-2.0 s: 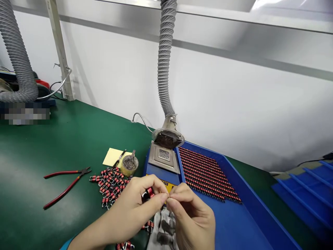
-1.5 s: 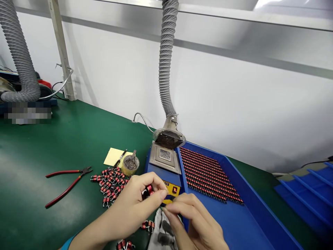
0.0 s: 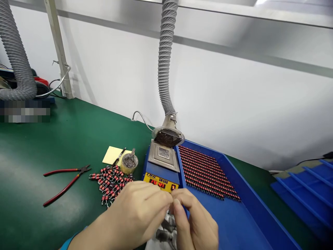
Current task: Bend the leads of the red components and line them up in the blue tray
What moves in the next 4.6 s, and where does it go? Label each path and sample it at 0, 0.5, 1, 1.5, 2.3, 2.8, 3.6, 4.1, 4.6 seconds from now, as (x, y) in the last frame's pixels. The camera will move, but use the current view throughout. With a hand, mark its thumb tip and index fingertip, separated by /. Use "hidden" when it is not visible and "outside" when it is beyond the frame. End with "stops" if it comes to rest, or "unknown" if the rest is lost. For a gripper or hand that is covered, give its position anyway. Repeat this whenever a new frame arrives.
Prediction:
red and black coil component with wire leads: hidden (150, 201) hidden hidden (151, 203) (152, 203) (152, 203) (152, 203) (160, 184)
left hand: (165, 199)/(169, 210) (163, 195)/(168, 206) (163, 198)/(169, 211) (165, 199)/(169, 212) (165, 196)/(170, 206) (166, 197)/(170, 207) (165, 199)/(169, 211) (168, 198)/(170, 211) (169, 194)/(170, 168)
right hand: (173, 198)/(168, 208) (173, 203)/(171, 198) (186, 197)/(178, 215) (185, 197)/(177, 218) (173, 200)/(171, 197) (171, 202)/(170, 197) (183, 192)/(178, 215) (200, 195)/(194, 201) (168, 187)/(162, 176)

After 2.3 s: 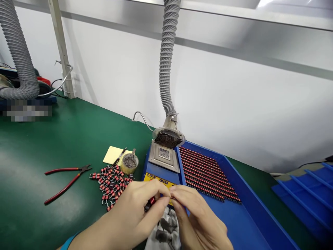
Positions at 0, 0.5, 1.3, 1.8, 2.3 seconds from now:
red and black coil component with wire leads: (151, 202) (153, 203) (152, 203) (152, 203) (161, 184)
left hand: (166, 196)/(170, 206) (166, 196)/(170, 206) (165, 198)/(169, 211) (168, 198)/(170, 211) (170, 194)/(171, 168)
right hand: (173, 200)/(172, 197) (171, 202)/(170, 197) (183, 192)/(178, 215) (200, 195)/(194, 201) (168, 187)/(162, 176)

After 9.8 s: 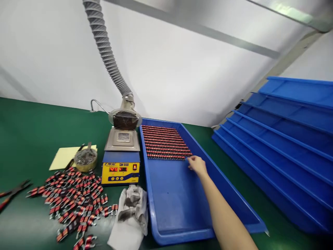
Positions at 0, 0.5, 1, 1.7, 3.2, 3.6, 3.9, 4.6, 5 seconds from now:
red and black coil component with wire leads: hidden (58, 236) (46, 244) (101, 171) (78, 175) (92, 166) (93, 185) (92, 190) (90, 189)

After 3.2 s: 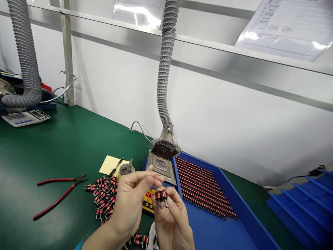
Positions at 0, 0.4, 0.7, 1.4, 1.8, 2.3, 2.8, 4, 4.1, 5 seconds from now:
red and black coil component with wire leads: (161, 196) (166, 190) (169, 209) (169, 213) (169, 212) (157, 204) (156, 204) (159, 215) stops
left hand: (154, 170)/(156, 174) (175, 194)/(175, 173) (180, 219)/(179, 179) (178, 231)/(180, 186) (178, 229)/(180, 192) (173, 203)/(175, 207) (172, 203)/(173, 214) (170, 209)/(175, 220) (171, 210)/(175, 222) (172, 211)/(175, 222)
right hand: (168, 197)/(169, 191) (173, 196)/(174, 189) (186, 205)/(173, 194) (178, 207)/(170, 209) (179, 205)/(174, 211) (178, 207)/(176, 211) (174, 204)/(177, 211) (191, 212)/(185, 220) (181, 214)/(180, 211) (187, 203)/(182, 233)

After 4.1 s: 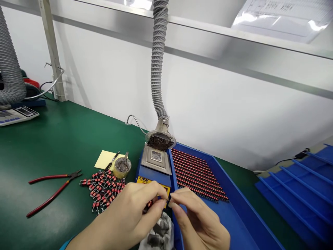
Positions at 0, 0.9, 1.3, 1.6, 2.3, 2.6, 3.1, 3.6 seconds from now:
red and black coil component with wire leads: (149, 205) (149, 203) (149, 202) (148, 201) (147, 199) (147, 199) (147, 199) (146, 188)
left hand: (162, 199)/(166, 210) (163, 199)/(167, 210) (163, 195)/(166, 204) (160, 194)/(164, 206) (161, 192)/(165, 200) (162, 195)/(164, 205) (164, 197)/(163, 211) (164, 192)/(165, 188)
right hand: (172, 202)/(170, 200) (178, 191)/(173, 219) (169, 200)/(165, 199) (184, 196)/(175, 215) (166, 198)/(169, 192) (168, 199)/(165, 197) (168, 202)/(168, 196) (196, 189)/(193, 198)

